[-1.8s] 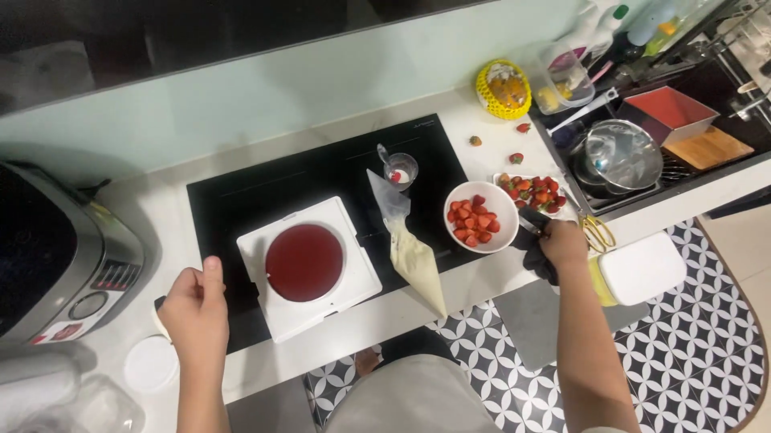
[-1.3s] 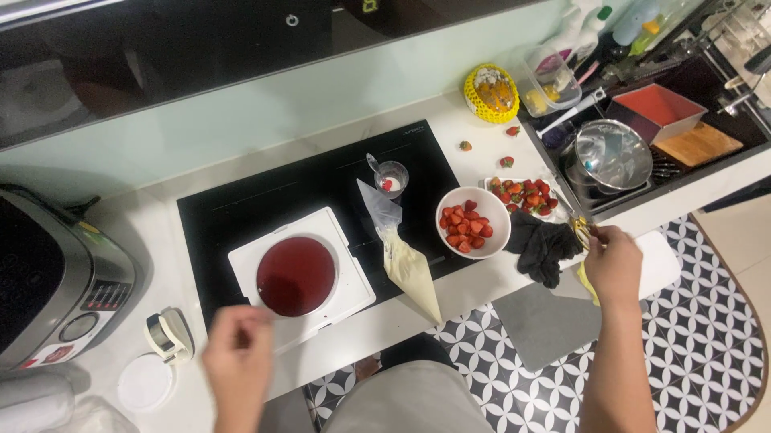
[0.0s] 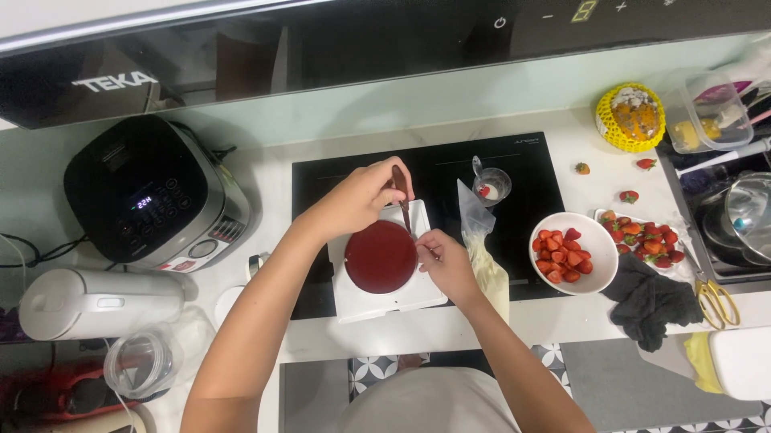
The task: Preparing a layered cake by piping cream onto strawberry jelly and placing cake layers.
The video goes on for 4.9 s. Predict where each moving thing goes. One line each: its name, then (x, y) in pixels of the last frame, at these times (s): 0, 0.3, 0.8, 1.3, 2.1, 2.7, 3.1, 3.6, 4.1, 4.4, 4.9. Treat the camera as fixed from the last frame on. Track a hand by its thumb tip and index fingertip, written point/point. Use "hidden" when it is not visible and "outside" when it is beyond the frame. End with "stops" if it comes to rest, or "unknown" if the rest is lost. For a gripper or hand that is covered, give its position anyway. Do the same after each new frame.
knife with brown wooden handle: (404, 202) (400, 205) (387, 202) (366, 197) (360, 195) (345, 211) (343, 212) (326, 264) (337, 269) (339, 266) (359, 271)
red jelly cake in metal ring on white board: (381, 256) (378, 258) (376, 254) (375, 252) (376, 253) (376, 254) (376, 254) (367, 251) stops
left hand: (403, 193)/(403, 191) (404, 197)/(403, 195) (388, 194)/(388, 194) (361, 188)/(363, 185) (355, 180)/(360, 176) (347, 206)/(343, 201) (339, 202)/(335, 196) (321, 267)/(321, 255) (341, 273)/(341, 263) (342, 272)/(341, 262) (359, 278)/(356, 269)
right hand: (419, 249)/(416, 246) (414, 242)/(409, 237) (412, 237)/(408, 241) (412, 234)/(410, 241) (395, 220)/(391, 218) (395, 219)/(393, 223) (395, 220)/(393, 223) (386, 292)/(368, 222) (387, 291)/(368, 229) (388, 290)/(369, 230) (391, 301)/(372, 223)

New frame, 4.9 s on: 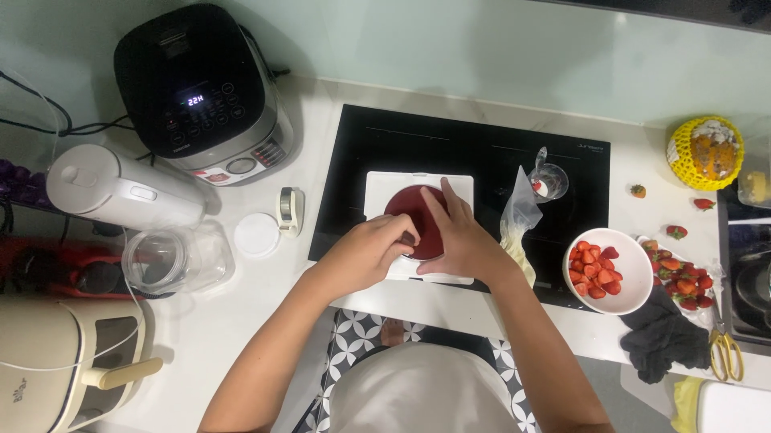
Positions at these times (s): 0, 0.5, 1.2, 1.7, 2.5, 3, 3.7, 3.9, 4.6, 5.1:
knife with brown wooden handle: (407, 239) (400, 236) (400, 236) (400, 236) (400, 236) (396, 237) (254, 243) (247, 268) (245, 288) (237, 303)
red jelly cake in metal ring on white board: (419, 221) (417, 223) (416, 216) (421, 220) (421, 220) (419, 223) (399, 218) (391, 214) (386, 210) (400, 209)
left hand: (409, 248)/(408, 237) (373, 226)/(380, 220) (383, 201)/(386, 205) (386, 209)/(393, 209) (390, 214)/(393, 205) (388, 260)/(403, 230) (249, 241)/(247, 225) (233, 274)/(236, 259) (227, 285)/(226, 262) (414, 257)/(360, 182)
right hand: (422, 276)/(425, 191) (454, 204)/(450, 218) (455, 213)/(450, 223) (457, 221)/(457, 228) (458, 238)/(461, 228) (422, 241)/(432, 188) (401, 229)/(396, 207) (383, 246)/(377, 211) (374, 249)/(362, 196) (378, 239)/(373, 196)

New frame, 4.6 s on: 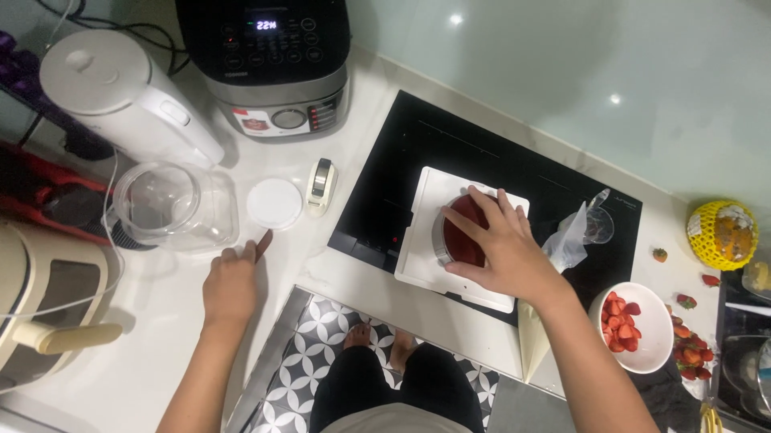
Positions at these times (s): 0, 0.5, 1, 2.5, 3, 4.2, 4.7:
knife with brown wooden handle: (245, 271) (233, 287) stops
red jelly cake in metal ring on white board: (470, 233) (485, 236) (487, 239) (486, 251) stops
left hand: (245, 269)/(247, 242) (484, 290)/(453, 198) (480, 292)/(453, 191) (458, 226)/(458, 233) stops
right hand: (446, 272)/(444, 211) (451, 263)/(455, 215) (449, 261)/(462, 212) (526, 253)/(511, 261) (526, 253)/(512, 261) (521, 258)/(511, 266) (519, 257)/(512, 272)

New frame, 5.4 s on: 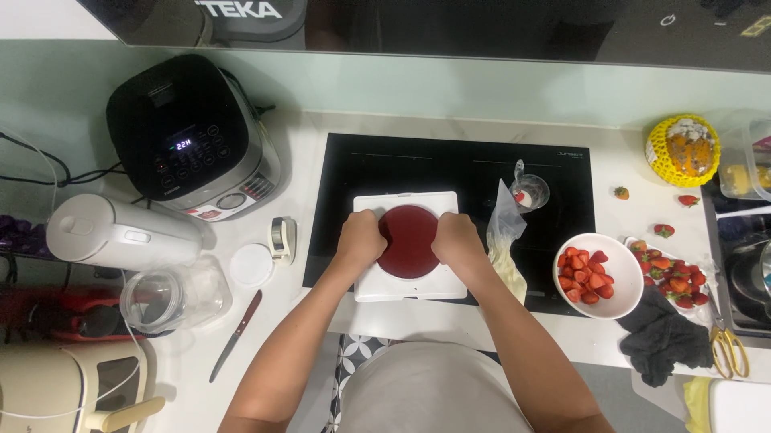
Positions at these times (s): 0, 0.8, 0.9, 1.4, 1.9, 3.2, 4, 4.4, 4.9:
red jelly cake in metal ring on white board: (408, 242) (407, 244) (407, 247) (409, 246) (409, 244) (419, 252) (404, 258) stops
left hand: (376, 238)/(379, 233) (373, 237)/(378, 235) (370, 238)/(377, 238) (375, 229)/(376, 238) (376, 231)/(378, 231) (362, 240)/(368, 251) (650, 386)/(651, 368) (647, 391)/(646, 363) (375, 306)/(375, 295)
right hand: (445, 244)/(447, 239) (444, 243)/(445, 243) (440, 241)/(443, 246) (439, 232)/(442, 247) (443, 236)/(441, 234) (481, 290)/(488, 262) (639, 383)/(647, 382) (638, 375)/(642, 368) (465, 301)/(465, 290)

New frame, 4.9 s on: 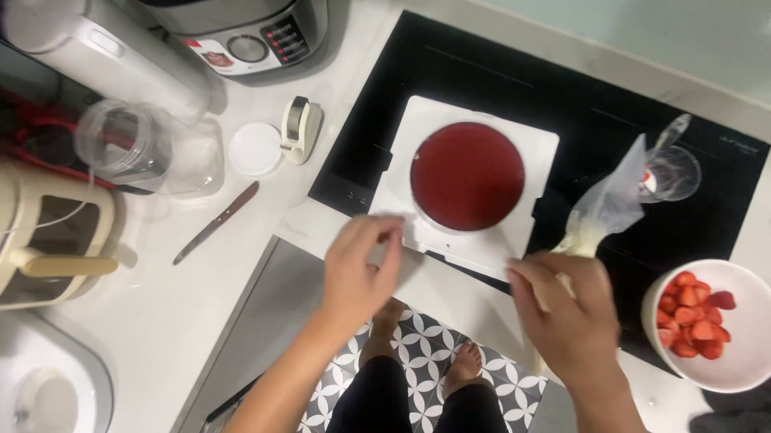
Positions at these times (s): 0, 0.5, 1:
red jelly cake in metal ring on white board: (467, 176) (438, 158) (442, 158)
left hand: (398, 238)/(401, 224) (408, 226)/(416, 205) (410, 231)/(420, 203)
right hand: (516, 271)/(524, 257) (452, 228)/(455, 214) (461, 233)/(458, 217)

